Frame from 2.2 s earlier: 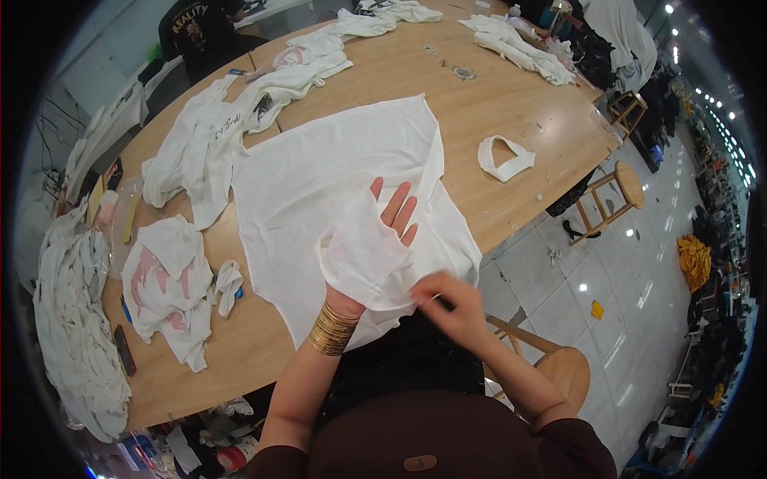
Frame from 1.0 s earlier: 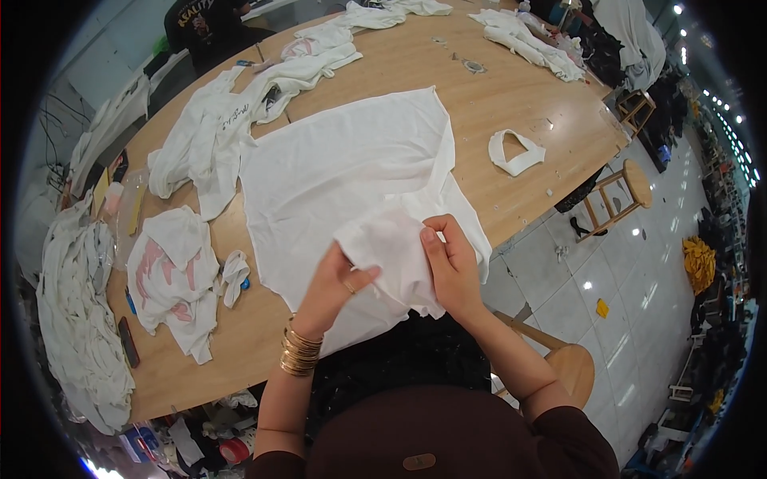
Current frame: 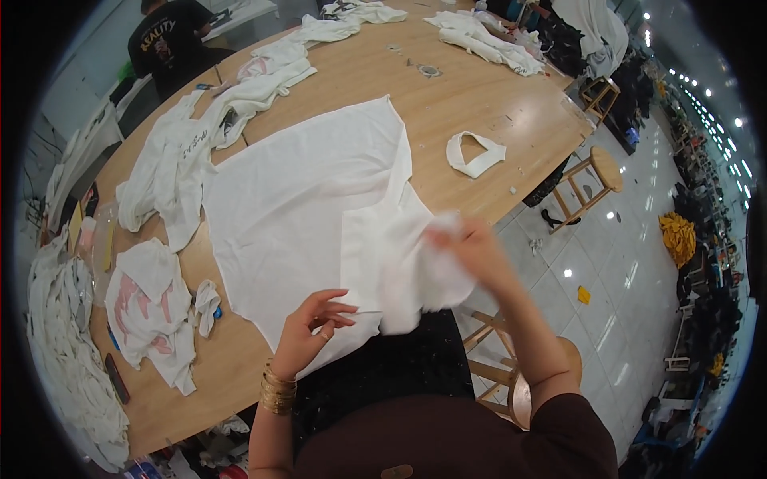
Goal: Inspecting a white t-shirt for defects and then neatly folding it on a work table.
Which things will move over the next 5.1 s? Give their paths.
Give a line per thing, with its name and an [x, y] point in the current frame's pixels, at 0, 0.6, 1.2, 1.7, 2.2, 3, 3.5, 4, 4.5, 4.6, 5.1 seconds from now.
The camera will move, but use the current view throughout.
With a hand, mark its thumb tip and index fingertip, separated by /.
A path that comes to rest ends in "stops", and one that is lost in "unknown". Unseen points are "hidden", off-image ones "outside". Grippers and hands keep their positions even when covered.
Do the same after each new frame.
white t-shirt with small pink lettering: [318, 216] [318, 216] [257, 266] [269, 261] [293, 255] [296, 250] [299, 245] [300, 249] [286, 252] [294, 249] [253, 267]
small white fabric piece: [419, 269] [497, 155] stops
left hand: [335, 324]/[341, 296] [262, 366]/[257, 354] [301, 368]/[300, 359] [314, 370]/[310, 356] [301, 378]/[298, 365] [284, 376]/[288, 370] [296, 367]/[304, 366] [298, 364]/[301, 372] [293, 375]/[298, 366] [295, 373]/[299, 365] [284, 375]/[287, 369]
right hand: [430, 228]/[434, 244] [453, 238]/[449, 221] [421, 253]/[416, 244] [421, 239]/[414, 235] [523, 169]/[507, 164] [518, 192]/[502, 186] [504, 224]/[495, 225] [514, 212]/[507, 209] [508, 187]/[493, 183] [512, 186]/[499, 182] [361, 334]/[333, 330]

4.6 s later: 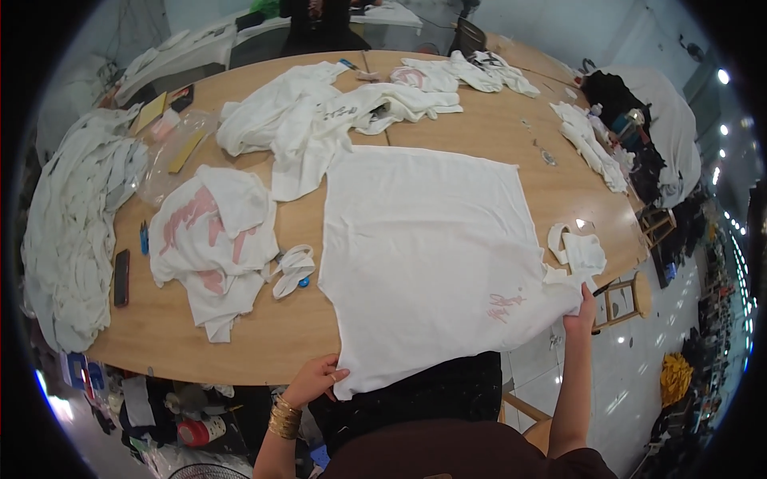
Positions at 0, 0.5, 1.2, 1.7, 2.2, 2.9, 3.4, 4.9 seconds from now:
white t-shirt with small pink lettering: [429, 263] [401, 265] [401, 267] [399, 265] [390, 268] [400, 273] [398, 266] [412, 277]
left hand: [346, 373]/[349, 367] [334, 371]/[335, 366] [374, 322]/[358, 307] [342, 286]/[335, 281] [343, 338]/[336, 315] [348, 378]/[337, 373] [369, 391]/[366, 381] [391, 381]/[390, 379]
right hand: [579, 278]/[569, 271] [427, 358]/[403, 346] [452, 355]/[432, 327] [499, 322]/[507, 321] [459, 304]/[456, 287] [477, 365]/[476, 359] [463, 349]/[461, 332] [490, 321]/[486, 312]

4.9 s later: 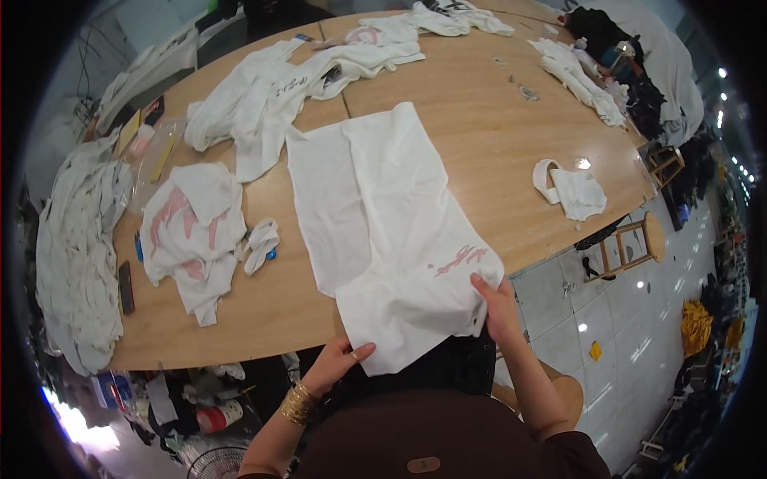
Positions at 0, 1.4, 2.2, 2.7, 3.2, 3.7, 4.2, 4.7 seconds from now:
white t-shirt with small pink lettering: [389, 234] [417, 224] [421, 225] [425, 202] [465, 53] [421, 154] [404, 220] [398, 220]
left hand: [370, 345]/[373, 344] [347, 211]/[342, 193] [320, 185]/[314, 188] [304, 174]/[299, 171] outside [324, 255]/[341, 216] [321, 340]/[334, 330] [305, 308]/[303, 298]
right hand: [475, 276]/[473, 266] [401, 133]/[399, 133] [376, 134]/[380, 117] [420, 104]/[427, 106] outside [522, 236]/[505, 222] [490, 310]/[485, 301] [541, 186]/[558, 178]

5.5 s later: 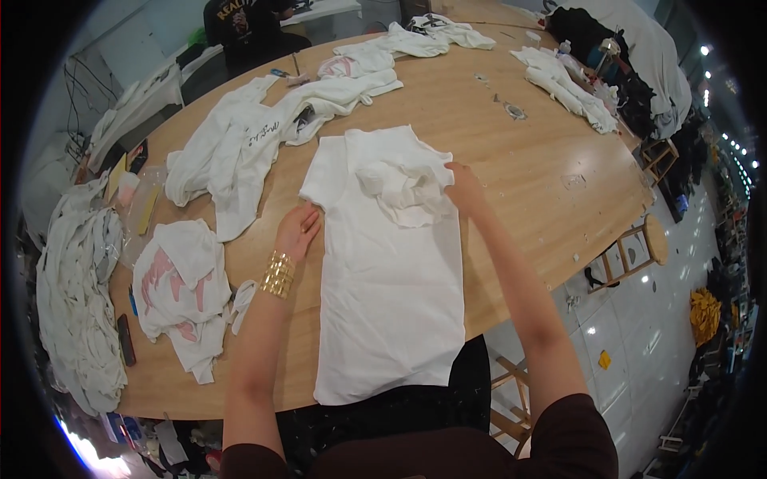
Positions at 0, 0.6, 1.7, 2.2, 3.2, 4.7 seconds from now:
white t-shirt with small pink lettering: [389, 269] [391, 272] [389, 284] [393, 282] [377, 277] [364, 279]
small white fabric piece: [413, 192] [338, 293] stops
left hand: [305, 206]/[306, 203] [391, 208]/[393, 181] [325, 297]/[349, 291] [338, 242]/[322, 208] [287, 268]/[276, 248] [140, 302]/[139, 315]
right hand: [443, 185]/[447, 165] [392, 218]/[396, 214] [455, 292]/[436, 291] [410, 234]/[407, 203] [371, 279]/[357, 256] [412, 256]/[396, 238]

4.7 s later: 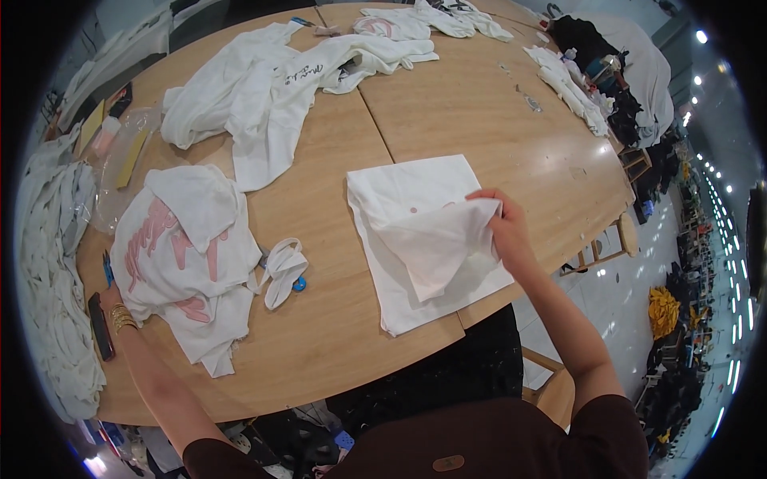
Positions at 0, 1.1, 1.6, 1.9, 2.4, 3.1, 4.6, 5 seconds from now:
white t-shirt with small pink lettering: [425, 239] [421, 240] [436, 224] [433, 221] [442, 254] [423, 243] [441, 275] [439, 275]
small black label: hidden [116, 309] [392, 270] [450, 213] [418, 231] hidden hidden hidden
left hand: [112, 277]/[110, 293] [112, 321]/[114, 317] [377, 269]/[373, 273] [440, 217]/[435, 215] [389, 227]/[379, 218] [385, 197]/[393, 179] [396, 278]/[415, 256] [420, 261]/[408, 242]
right hand: [480, 218]/[468, 200] [441, 241]/[439, 220] [429, 93]/[418, 83] [416, 86]/[404, 76] [431, 161]/[416, 145] [428, 300]/[415, 280] [449, 244]/[447, 239] [447, 253]/[447, 239]

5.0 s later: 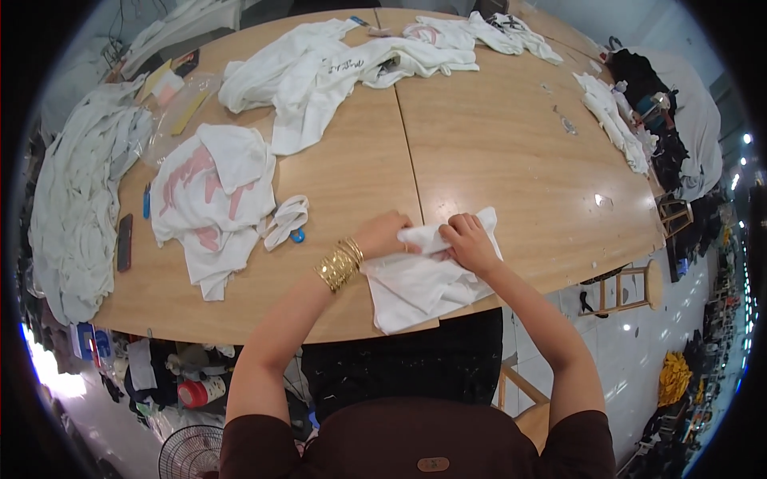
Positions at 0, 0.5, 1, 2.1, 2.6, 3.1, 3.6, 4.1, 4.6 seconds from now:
white t-shirt with small pink lettering: [431, 266] [437, 261] [439, 264] [284, 314] [223, 301] [334, 213] [382, 212] [448, 256] [432, 262]
white fabric strip: [285, 220] [285, 220] [285, 220] [287, 212] [292, 148] [505, 210] [419, 303] [424, 270] [442, 271]
left hand: [416, 248]/[410, 229] [436, 257]/[433, 230] [430, 280]/[441, 258] [293, 336]/[302, 319] [223, 308]/[234, 265] [345, 253]/[334, 204] [375, 233]/[374, 209] [431, 290]/[433, 252] [424, 258]/[425, 241]
right hand: [444, 247]/[445, 232] [453, 259]/[440, 239] [450, 269]/[449, 238] [304, 206]/[303, 198] [316, 76]/[305, 70] [601, 154]/[590, 142] [466, 349]/[467, 338] [463, 209]/[461, 214] [444, 258]/[445, 254]

